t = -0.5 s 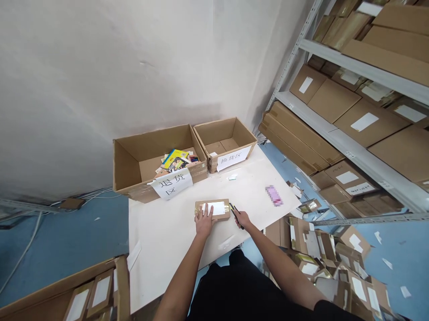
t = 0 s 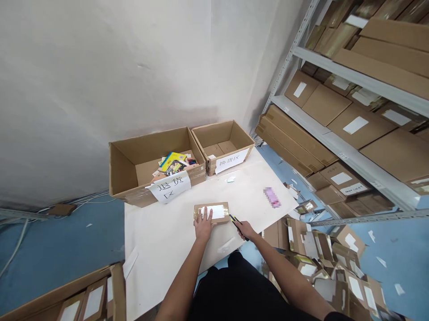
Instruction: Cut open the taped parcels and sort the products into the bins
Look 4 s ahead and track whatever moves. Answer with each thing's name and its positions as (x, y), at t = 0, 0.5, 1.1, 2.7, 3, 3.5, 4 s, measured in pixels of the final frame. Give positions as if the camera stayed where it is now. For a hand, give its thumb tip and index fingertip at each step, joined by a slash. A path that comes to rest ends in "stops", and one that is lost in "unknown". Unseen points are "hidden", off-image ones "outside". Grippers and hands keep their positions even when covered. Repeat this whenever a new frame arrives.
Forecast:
small taped cardboard parcel: (212, 213) (208, 211) (210, 217) (206, 219) (218, 214) (203, 224) (199, 220)
black and yellow utility knife: (238, 226) (233, 220) (228, 214) hidden (226, 197) (223, 217) (221, 218)
left hand: (215, 223)/(213, 210) (201, 217)/(197, 210) (206, 224)/(211, 209) (198, 219)/(195, 212) (214, 227)/(212, 218) (188, 240)/(186, 232) (194, 234)/(184, 227)

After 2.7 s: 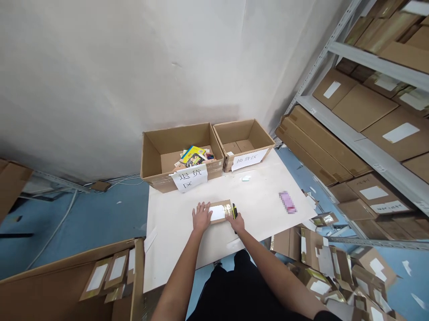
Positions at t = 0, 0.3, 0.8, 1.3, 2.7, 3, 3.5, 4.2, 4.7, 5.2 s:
small taped cardboard parcel: (219, 212) (231, 209) (215, 216) (212, 213) (211, 214) (212, 212) stops
black and yellow utility knife: hidden (240, 194) (235, 214) (231, 215) hidden (228, 215) (236, 207) (237, 215) (239, 222) (231, 215)
left hand: (211, 211)/(209, 203) (225, 221)/(224, 212) (200, 229)/(199, 222) (206, 224)/(197, 216) (210, 222)/(203, 206) (211, 221)/(204, 206) (215, 221)/(211, 210) (214, 217)/(214, 207) (213, 219)/(214, 208) (202, 209)/(203, 200)

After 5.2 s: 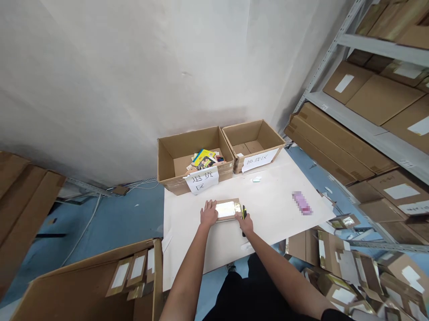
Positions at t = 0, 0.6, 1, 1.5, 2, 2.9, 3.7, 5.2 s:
small taped cardboard parcel: (225, 210) (231, 210) (230, 212) (231, 211) (231, 212) (234, 210) (245, 214) (246, 214)
black and yellow utility knife: (244, 215) (244, 214) (247, 194) (252, 210) (255, 213) (273, 203) stops
left hand: (215, 210)/(215, 201) (226, 220)/(235, 207) (232, 224)/(230, 212) (234, 219)/(231, 207) (234, 219)/(232, 208) (231, 212)/(225, 202) (243, 214)/(236, 217) (233, 216)/(229, 215)
right hand: (236, 214)/(241, 217) (237, 218)/(244, 219) (240, 199)/(247, 197) (249, 203)/(251, 213) (250, 207)/(253, 217) (274, 207)/(276, 206) (248, 206)/(251, 194) (255, 210)/(256, 195)

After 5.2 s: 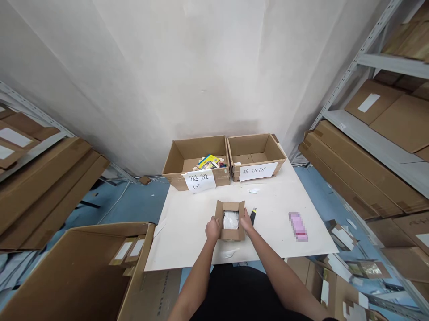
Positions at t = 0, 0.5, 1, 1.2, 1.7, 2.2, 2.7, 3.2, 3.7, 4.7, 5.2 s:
small taped cardboard parcel: (231, 221) (233, 221) (231, 219) (232, 219) (233, 218) (233, 219) (234, 219) (235, 218) (230, 216) (192, 218) (189, 221)
green and white product box: hidden hidden (239, 229) (239, 229) (239, 229) (239, 229) (239, 229) (236, 215) stops
left hand: (217, 219)/(215, 218) (233, 230)/(233, 234) (235, 244)/(234, 238) (235, 242)/(235, 238) (236, 241)/(234, 239) (237, 241)/(235, 238) (236, 240)/(235, 238) (236, 240)/(235, 238) (232, 236)/(232, 236) (195, 237)/(195, 236) (219, 223)/(226, 210)
right hand: (241, 219)/(246, 205) (241, 218)/(236, 206) (239, 210)/(238, 199) (237, 214)/(233, 209) (244, 211)/(241, 209) (239, 212)/(235, 210) (242, 210)/(237, 203) (232, 215)/(236, 209) (229, 209)/(229, 199) (233, 217)/(236, 202) (239, 218)/(236, 202)

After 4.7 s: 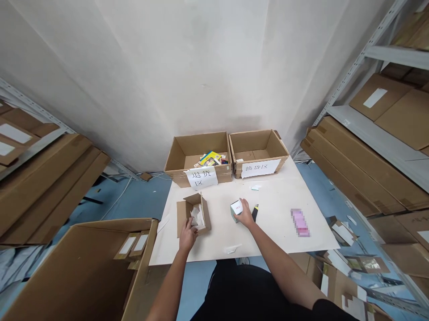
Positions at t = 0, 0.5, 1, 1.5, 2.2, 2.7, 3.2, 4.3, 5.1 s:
white bottle with silver cap: hidden hidden hidden hidden (237, 208) (246, 185) (242, 190) (248, 184) (245, 185)
left hand: (197, 233)/(198, 232) (221, 219)/(228, 207) (234, 202)/(234, 195) (237, 209)/(238, 201) (235, 218)/(235, 203) (237, 211)/(226, 185) (247, 188)/(225, 161) (255, 181)/(229, 156) (249, 182)/(230, 157)
right hand: (235, 214)/(238, 199) (240, 214)/(238, 198) (240, 215)/(241, 204) (245, 206)/(243, 200) (235, 209)/(239, 202) (243, 180)/(248, 171) (245, 204)/(245, 178) (242, 202)/(258, 172) (241, 202)/(256, 175)

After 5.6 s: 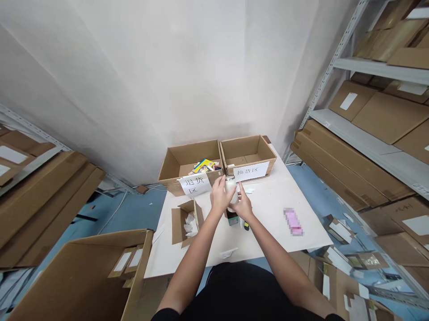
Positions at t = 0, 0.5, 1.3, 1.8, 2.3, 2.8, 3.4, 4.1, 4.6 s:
green and white product box: (233, 218) (233, 218) (232, 213) (230, 210) (230, 212) (230, 214) (230, 213) (223, 179) (231, 148)
white bottle with silver cap: (231, 192) (228, 200) (233, 213) (232, 212) (230, 211) hidden hidden hidden hidden
left hand: (235, 186)/(225, 173) (230, 194)/(223, 184) (233, 221)/(237, 207) (231, 211)/(231, 207) (223, 206)/(223, 204) (226, 215)/(228, 207) (230, 218)/(230, 211) (222, 184)/(219, 179) (231, 155)/(228, 149)
right hand: (230, 203)/(239, 182) (238, 210)/(240, 199) (237, 208)/(240, 215) (238, 211)/(238, 214) (237, 210)/(238, 213) (235, 218)/(235, 212) (236, 219)/(234, 212) (228, 184)/(229, 178) (235, 154)/(235, 147)

